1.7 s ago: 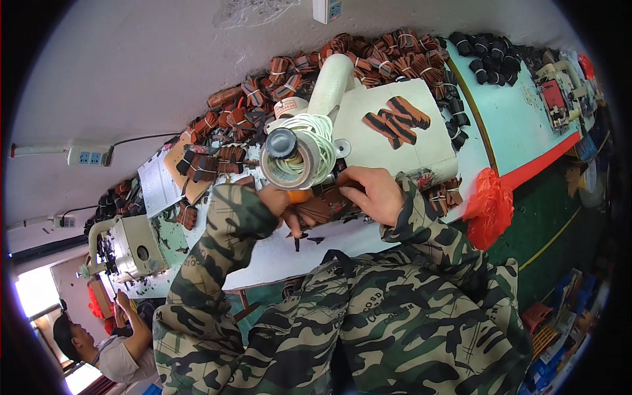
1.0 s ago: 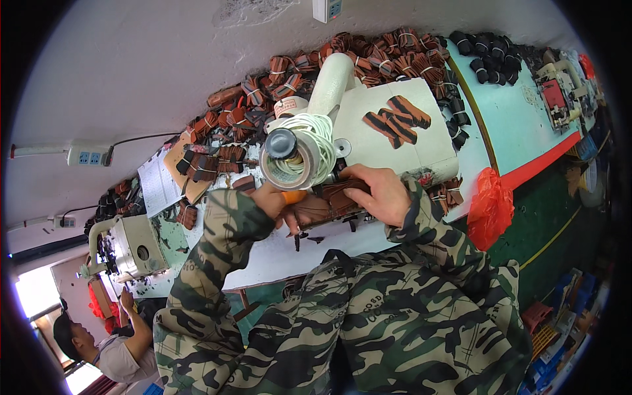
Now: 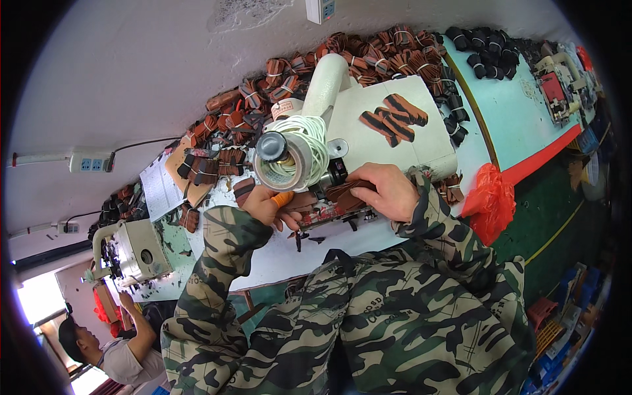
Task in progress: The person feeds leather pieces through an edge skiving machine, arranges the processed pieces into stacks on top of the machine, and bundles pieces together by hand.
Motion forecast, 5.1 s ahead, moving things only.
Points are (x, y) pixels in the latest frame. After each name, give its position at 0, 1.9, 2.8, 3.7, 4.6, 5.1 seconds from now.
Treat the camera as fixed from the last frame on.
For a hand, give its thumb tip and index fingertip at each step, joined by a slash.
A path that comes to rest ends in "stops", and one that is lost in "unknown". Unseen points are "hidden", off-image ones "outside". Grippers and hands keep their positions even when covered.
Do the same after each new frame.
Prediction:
stack of brown and black leather pieces: (344, 195) (360, 192) (327, 214) (336, 256) (300, 217) (318, 207)
left hand: (287, 188)/(296, 192) (372, 202)/(362, 190) (308, 198)/(331, 205) (332, 239)/(336, 256) (288, 202)/(302, 210) (303, 180)/(312, 185)
right hand: (356, 189)/(354, 178) (362, 196)/(367, 179) (333, 201)/(336, 196) (366, 195)/(369, 183) (259, 166)/(262, 138) (339, 190)/(337, 183)

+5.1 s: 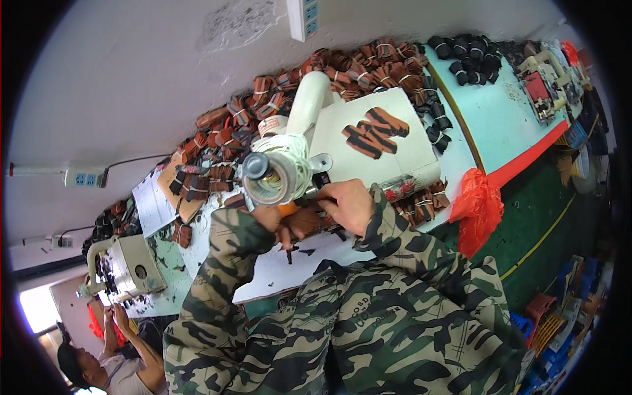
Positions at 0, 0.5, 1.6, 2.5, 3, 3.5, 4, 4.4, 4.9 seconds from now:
stack of brown and black leather pieces: (304, 221) (307, 226) (284, 221) (306, 218) (332, 206) (326, 212) (327, 212) (354, 143) (357, 154)
left hand: (288, 195)/(297, 199) (292, 210)/(306, 216) (271, 206)/(283, 210) (281, 202)/(293, 214) (267, 205)/(278, 209) (277, 204)/(287, 208) (276, 205)/(285, 210) (290, 213)/(298, 216) (278, 214)/(285, 221)
right hand: (323, 204)/(321, 196) (322, 224)/(321, 219) (327, 207)/(324, 196) (324, 204)/(323, 193) (338, 204)/(334, 191) (333, 209)/(330, 199) (334, 212)/(329, 200) (366, 160)/(369, 137) (362, 171)/(364, 163)

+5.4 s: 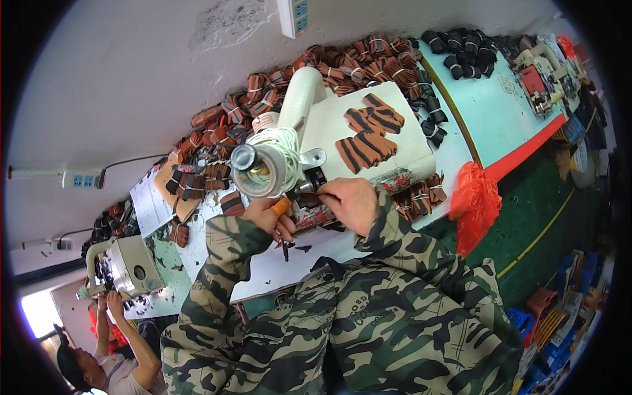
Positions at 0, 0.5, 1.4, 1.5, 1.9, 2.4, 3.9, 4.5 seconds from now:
stack of brown and black leather pieces: (364, 150) (368, 146) (362, 147) (367, 142) (383, 135) stops
stack of brown and black leather pieces: (232, 204) (232, 204) (232, 204) (232, 204) (236, 207) (235, 204) (226, 236) (222, 237)
left hand: (288, 200)/(289, 212) (360, 211)/(352, 183) (355, 223)/(352, 197) (355, 241)/(352, 220) (243, 218)/(227, 192) (242, 217)/(236, 205) (230, 224)/(242, 224) (241, 228)/(247, 228)
right hand: (324, 199)/(323, 190) (383, 165)/(387, 152) (367, 164)/(369, 152) (379, 148)/(383, 140) (387, 157)/(391, 146) (266, 264)/(261, 253) (248, 215)/(248, 208) (245, 230)/(242, 225)

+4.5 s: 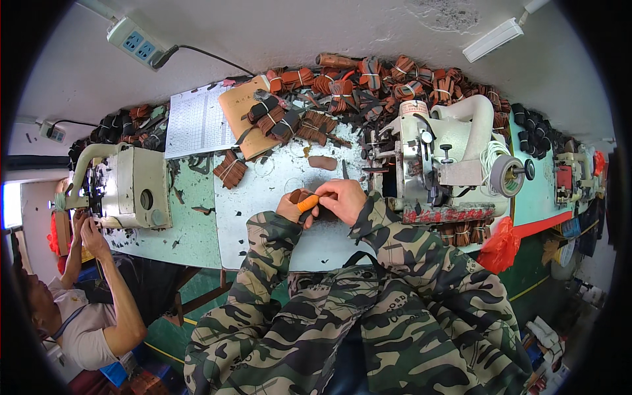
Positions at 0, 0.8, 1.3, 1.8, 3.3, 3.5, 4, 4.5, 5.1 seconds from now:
stack of brown and black leather pieces: (300, 198) (288, 190) (288, 195) (377, 212) hidden hidden hidden (410, 219) (435, 226)
single brown and black leather piece: (322, 162) (319, 160) (322, 215) (398, 256) (464, 161) (473, 166) stops
left hand: (312, 195)/(314, 197) (301, 186)/(300, 188) (303, 194)/(300, 194) (360, 230)/(370, 220) (441, 193)/(428, 142) (447, 188)/(439, 150) (461, 236)/(455, 208) (392, 227)/(395, 212) (404, 232)/(409, 212)
right hand: (322, 200)/(319, 193) (319, 168)/(329, 162) (331, 218)/(334, 214) (397, 257)/(400, 255) (433, 169)/(438, 164) (441, 174)/(444, 168) (435, 199)/(434, 190) (429, 212)/(440, 196) (425, 231)/(431, 208)

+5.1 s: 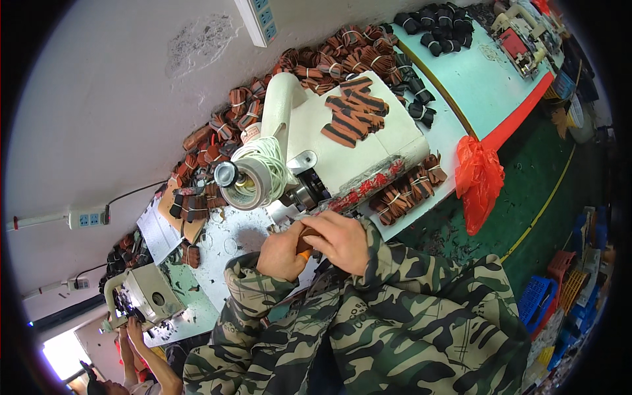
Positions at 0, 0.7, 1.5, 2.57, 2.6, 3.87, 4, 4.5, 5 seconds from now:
stack of brown and black leather pieces: (308, 238) (295, 232) (283, 230) (289, 223) (292, 224) (310, 213) (312, 215) stops
left hand: (309, 246)/(305, 225) (273, 225)/(297, 227) (269, 211)/(275, 206) (277, 209)/(285, 207) (279, 209)/(287, 207) (268, 213)/(280, 213) (272, 211)/(283, 210) (272, 213)/(284, 211) (282, 207)/(291, 209)
right hand: (310, 243)/(307, 217) (302, 229)/(303, 220) (319, 199)/(319, 191) (321, 203)/(315, 194) (323, 205)/(315, 196) (323, 202)/(317, 190) (324, 207)/(318, 196) stops

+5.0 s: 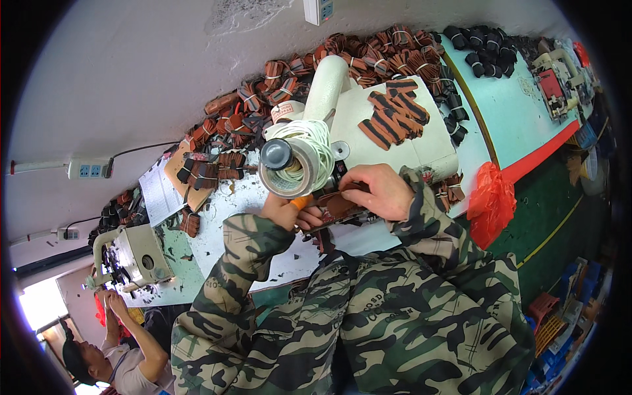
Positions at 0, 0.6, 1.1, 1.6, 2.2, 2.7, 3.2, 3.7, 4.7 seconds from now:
stack of brown and black leather pieces: (338, 204) (362, 176) (339, 211) (333, 213) (300, 213) (309, 212) (318, 209) (308, 208) (308, 206)
left hand: (305, 190)/(311, 194) (369, 224)/(354, 192) (346, 218)/(337, 195) (317, 206)/(339, 205) (288, 198)/(298, 206) (298, 189)/(308, 196) (299, 190)/(309, 200) (291, 195)/(301, 204) (284, 197)/(294, 199)
right hand: (348, 196)/(346, 189) (369, 186)/(368, 167) (331, 246)/(355, 186) (343, 212)/(339, 204) (331, 196)/(331, 190) (346, 198)/(343, 192) (340, 196)/(336, 184) (343, 195)/(339, 185) (347, 200)/(345, 194)

